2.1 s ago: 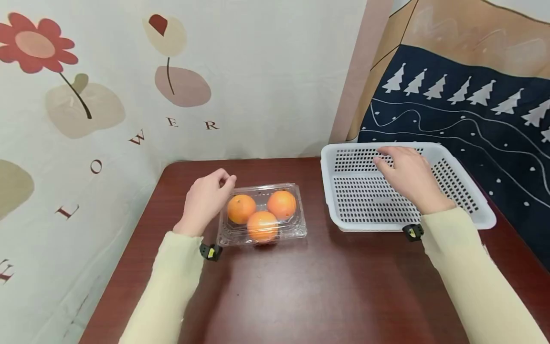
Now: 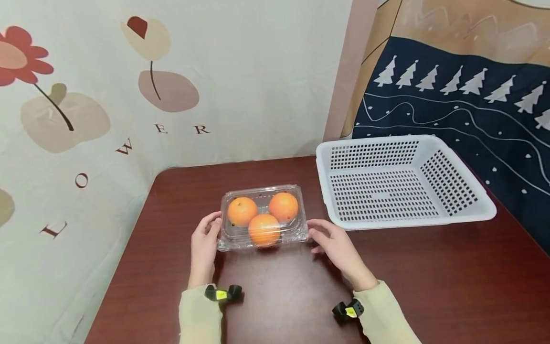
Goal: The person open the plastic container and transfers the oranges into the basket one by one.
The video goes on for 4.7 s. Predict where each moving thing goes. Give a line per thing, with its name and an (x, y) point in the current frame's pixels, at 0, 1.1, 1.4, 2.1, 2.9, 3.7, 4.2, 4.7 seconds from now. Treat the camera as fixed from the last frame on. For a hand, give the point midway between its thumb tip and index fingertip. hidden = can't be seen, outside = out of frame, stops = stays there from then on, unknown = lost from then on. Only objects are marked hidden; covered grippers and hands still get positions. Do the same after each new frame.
clear plastic clamshell container: (263, 218) (259, 210) (258, 210) stops
left hand: (212, 216) (208, 220) stops
right hand: (300, 228) (293, 218) (291, 219) (289, 220) (285, 229) stops

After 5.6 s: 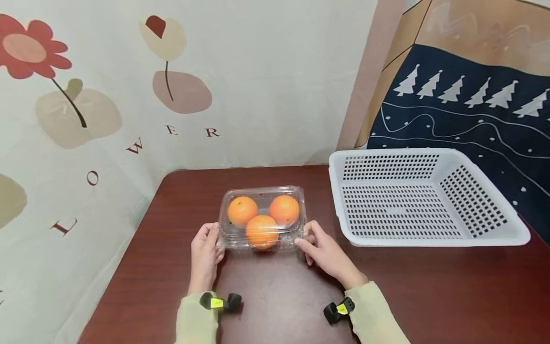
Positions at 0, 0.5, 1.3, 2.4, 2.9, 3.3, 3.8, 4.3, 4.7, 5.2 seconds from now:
left hand: (210, 229) (211, 228) (210, 229) (211, 228) (208, 233) (211, 234) (219, 243) (223, 232) stops
right hand: (292, 241) (293, 239) (292, 238) (296, 232) (295, 232) (297, 233) (301, 233) stops

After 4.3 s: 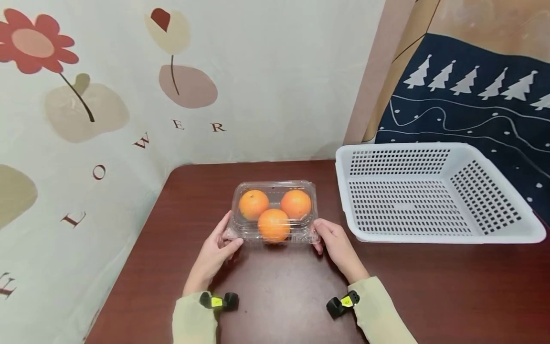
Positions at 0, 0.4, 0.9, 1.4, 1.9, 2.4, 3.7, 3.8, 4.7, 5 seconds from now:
clear plastic clamshell container: (274, 212) (275, 212) (275, 212) (274, 213) (274, 212) (274, 212) (272, 221) (272, 221) (274, 230) (274, 230)
left hand: (229, 227) (228, 226) (229, 223) (224, 217) (225, 211) (224, 209) (219, 213) (219, 213) (217, 219) (220, 215)
right hand: (308, 231) (308, 231) (306, 232) (307, 231) (307, 228) (303, 227) (306, 218) (306, 217) stops

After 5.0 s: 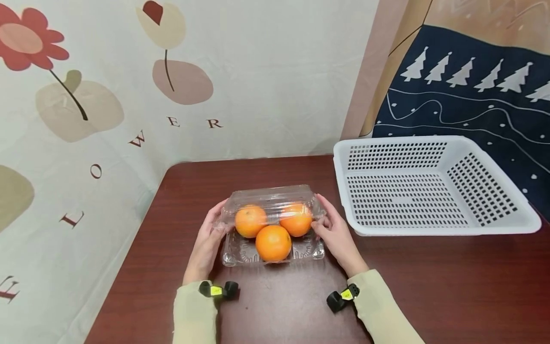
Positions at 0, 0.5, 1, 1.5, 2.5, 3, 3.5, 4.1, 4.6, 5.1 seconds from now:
right hand: (307, 210) (306, 209) (307, 208) (307, 208) (302, 215) (302, 215) (300, 216) stops

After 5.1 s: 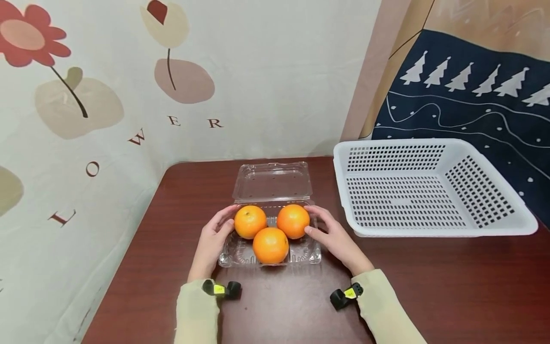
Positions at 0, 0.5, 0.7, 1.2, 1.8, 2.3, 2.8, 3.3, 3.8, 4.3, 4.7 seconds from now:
right hand: (297, 218) (293, 220) (291, 219) (285, 217) (277, 220) (279, 220) (279, 220) (280, 220) (277, 223) stops

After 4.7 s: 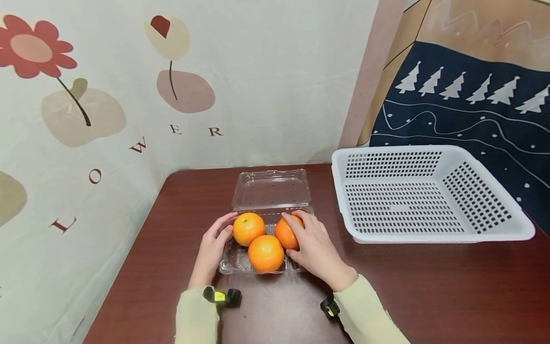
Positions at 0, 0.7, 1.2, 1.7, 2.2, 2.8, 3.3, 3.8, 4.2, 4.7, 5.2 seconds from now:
orange: (290, 231) (290, 232) (291, 232) (291, 232) (291, 230) (291, 227) (292, 223) (295, 218) (295, 219) (292, 220) (297, 219)
right hand: (278, 233) (279, 234) (278, 235) (278, 235) (277, 232) (278, 227) (280, 222) (283, 218) stops

